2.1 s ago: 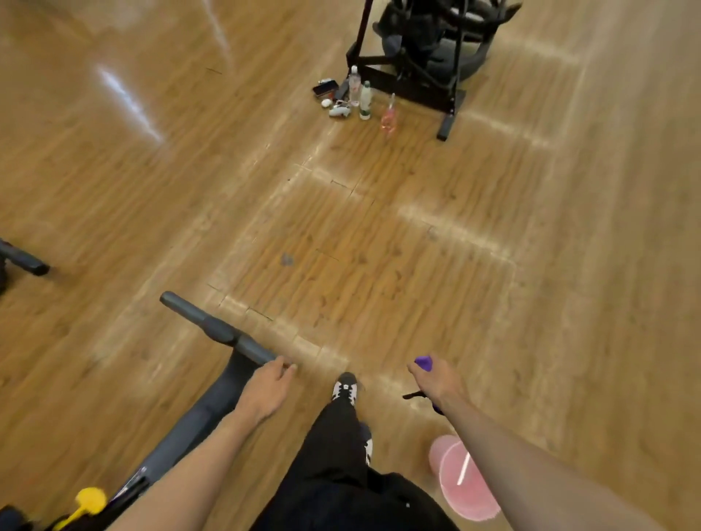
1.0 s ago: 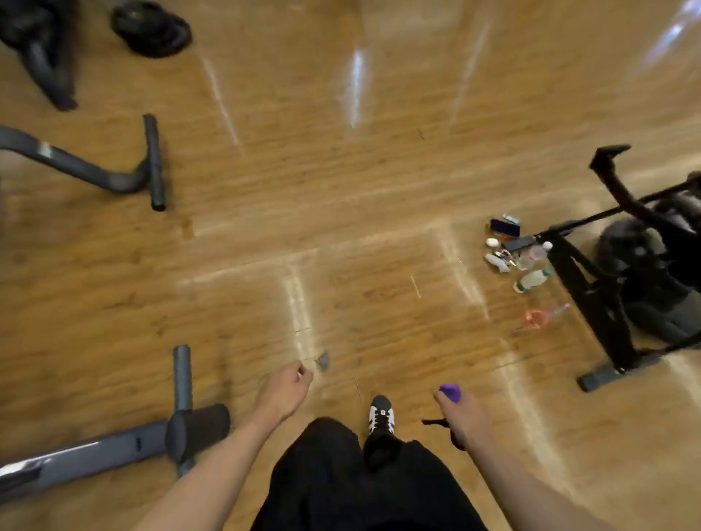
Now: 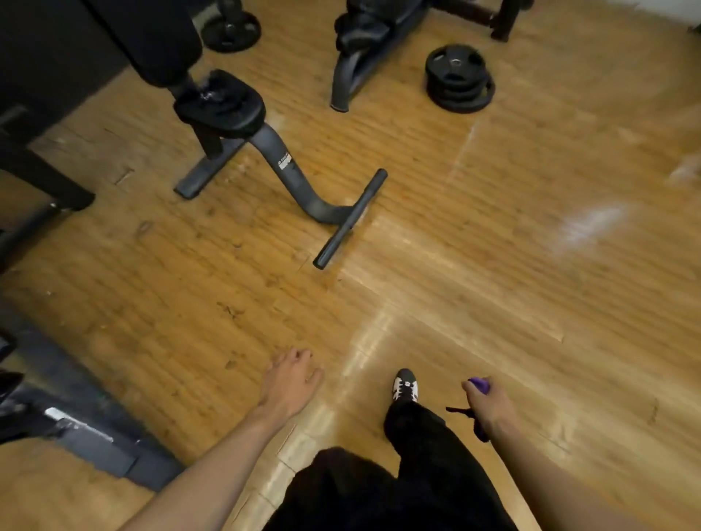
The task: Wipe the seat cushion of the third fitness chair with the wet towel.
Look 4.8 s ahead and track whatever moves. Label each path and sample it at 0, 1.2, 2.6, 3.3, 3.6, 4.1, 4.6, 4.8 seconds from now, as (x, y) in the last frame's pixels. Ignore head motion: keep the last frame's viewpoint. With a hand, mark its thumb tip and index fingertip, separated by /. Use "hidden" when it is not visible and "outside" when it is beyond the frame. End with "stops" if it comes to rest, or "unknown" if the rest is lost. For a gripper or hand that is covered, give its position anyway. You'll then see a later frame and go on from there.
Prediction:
purple and black towel: (479, 389) (387, 88) (270, 67) (251, 85) (248, 83) (250, 83) (217, 65) (229, 69)
left hand: (320, 365)/(310, 360) (286, 126)/(279, 139) (237, 74)/(237, 83) (244, 81)/(234, 77) (251, 88)/(238, 83) stops
right hand: (464, 377)/(472, 385) (378, 89)/(384, 93) (265, 67)/(268, 71) (248, 82)/(243, 78) (245, 82)/(239, 75) (248, 82)/(242, 74) (218, 68)/(211, 64) (231, 71)/(222, 65)

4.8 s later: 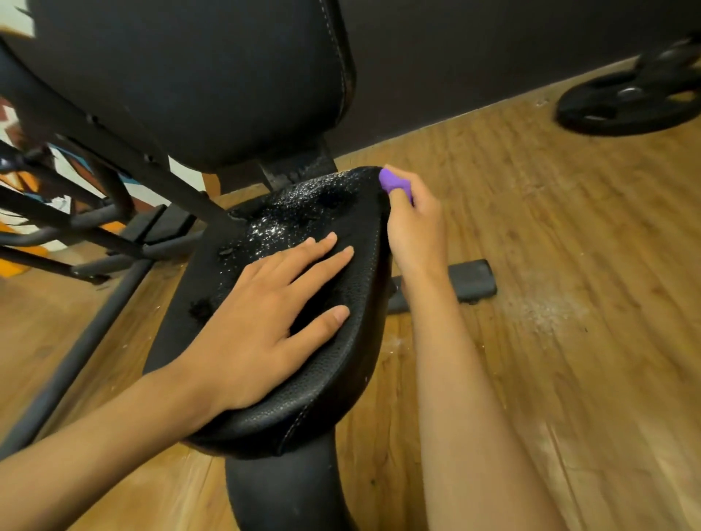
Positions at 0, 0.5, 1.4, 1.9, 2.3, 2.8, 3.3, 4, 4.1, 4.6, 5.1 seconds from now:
purple and black towel: (394, 184) (383, 153) (391, 252) (380, 154) (383, 259) (394, 169) (385, 223) (386, 152) (387, 157) (340, 369) (382, 198)
right hand: (396, 191)/(382, 166) (373, 156)/(360, 154) (383, 250)/(383, 209) (375, 162)/(365, 148) (377, 261)/(377, 214) (389, 174)/(378, 157) (381, 225)/(379, 186) (378, 157)/(369, 145) (380, 162)/(372, 142) (329, 388)/(354, 313) (375, 212)/(373, 183)

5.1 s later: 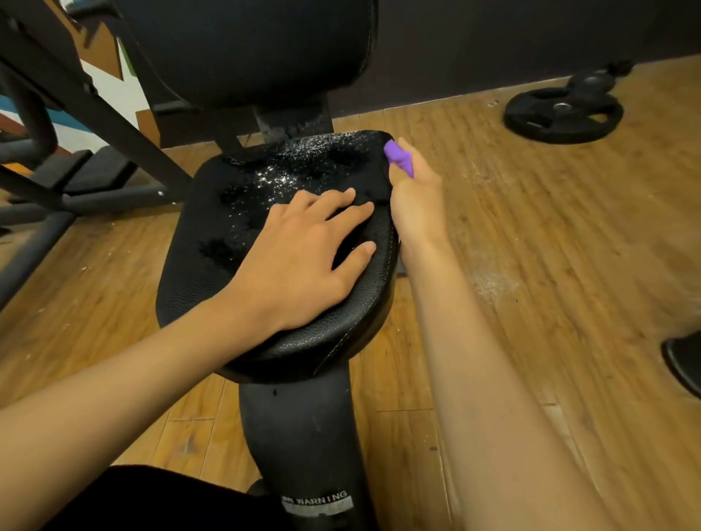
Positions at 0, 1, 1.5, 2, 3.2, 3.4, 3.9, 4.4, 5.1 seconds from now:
purple and black towel: (398, 160) (387, 145) (384, 260) (369, 204) (352, 162) (348, 121) (335, 190) (332, 142) (314, 186)
left hand: (373, 241)/(371, 203) (372, 243)/(367, 207) (369, 245)/(365, 199) (304, 252)/(304, 206) (291, 252)/(299, 215) (294, 252)/(296, 229) (292, 254)/(296, 224) (294, 252)/(294, 233) (291, 250)/(294, 226)
right hand: (393, 171)/(387, 145) (390, 150)/(382, 127) (378, 270)/(371, 222) (366, 210)/(352, 170) (358, 169)/(347, 159) (351, 124)/(348, 125) (345, 202)/(327, 171) (344, 145)/(325, 141) (330, 193)/(299, 173)

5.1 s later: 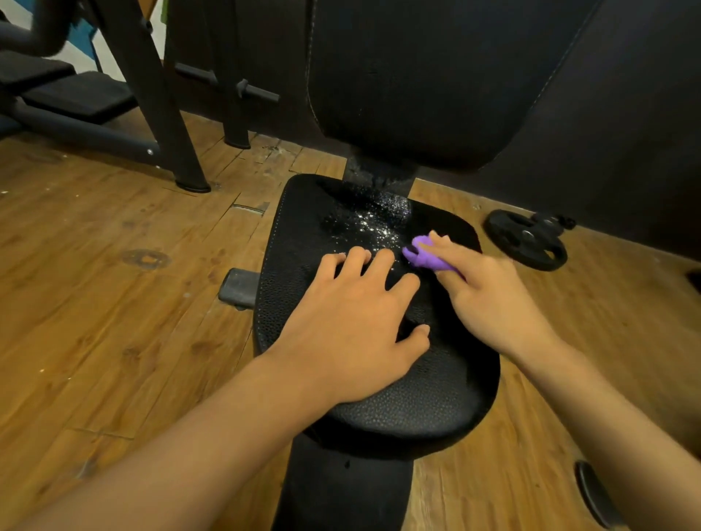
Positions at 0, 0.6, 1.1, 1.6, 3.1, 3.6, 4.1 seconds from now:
purple and black towel: (425, 255) (429, 213) (448, 322) (441, 317) hidden hidden (399, 433)
left hand: (426, 323)/(402, 288) (422, 322)/(401, 287) (415, 317)/(403, 278) (412, 317)/(400, 281) (390, 337)/(394, 300) (388, 336)/(394, 294) (385, 336)/(392, 293)
right hand: (439, 269)/(414, 237) (443, 222)/(416, 205) (465, 339)/(435, 297) (464, 331)/(436, 281) unknown

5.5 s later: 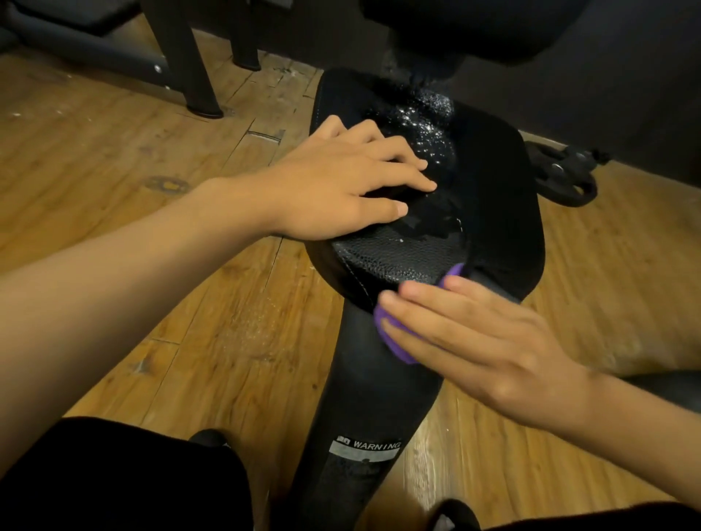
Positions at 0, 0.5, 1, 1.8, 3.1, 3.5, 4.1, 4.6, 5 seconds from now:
purple and black towel: (407, 320) (452, 271) (437, 149) (446, 115) (424, 87) (415, 168) (401, 143) (449, 189) (428, 115)
left hand: (409, 202)/(434, 182) (405, 195)/(431, 176) (405, 196)/(408, 153) (405, 192)/(407, 149) (404, 193)/(405, 151) (406, 192)/(386, 135) (384, 127)/(383, 91) (467, 203)/(445, 143) (423, 123)/(417, 103)
right hand: (429, 321)/(395, 295) (477, 283)/(456, 228) (465, 164)/(429, 112) (465, 122)/(445, 95) (440, 94)/(419, 81) (438, 184)/(403, 139) (402, 160)/(402, 94) (482, 173)/(488, 139) (480, 168)/(488, 135)

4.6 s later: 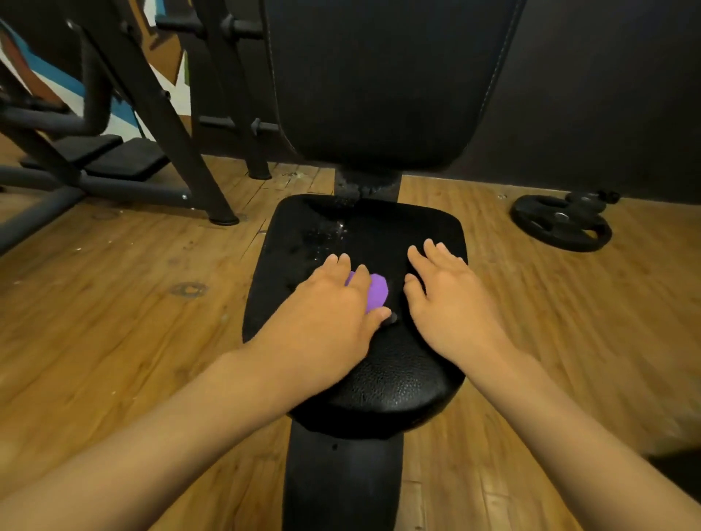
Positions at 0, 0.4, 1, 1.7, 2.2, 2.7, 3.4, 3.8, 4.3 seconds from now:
purple and black towel: (372, 293) (367, 222) (351, 303) (372, 192) (348, 241) (393, 203) (343, 396) (363, 253) (385, 219)
left hand: (386, 306)/(367, 253) (362, 231)/(358, 213) (360, 326)/(377, 282) (370, 199)/(375, 193) (343, 256)/(352, 235) (388, 209)/(396, 197) (333, 397)/(363, 351) (353, 262)/(364, 234) (378, 229)/(391, 200)

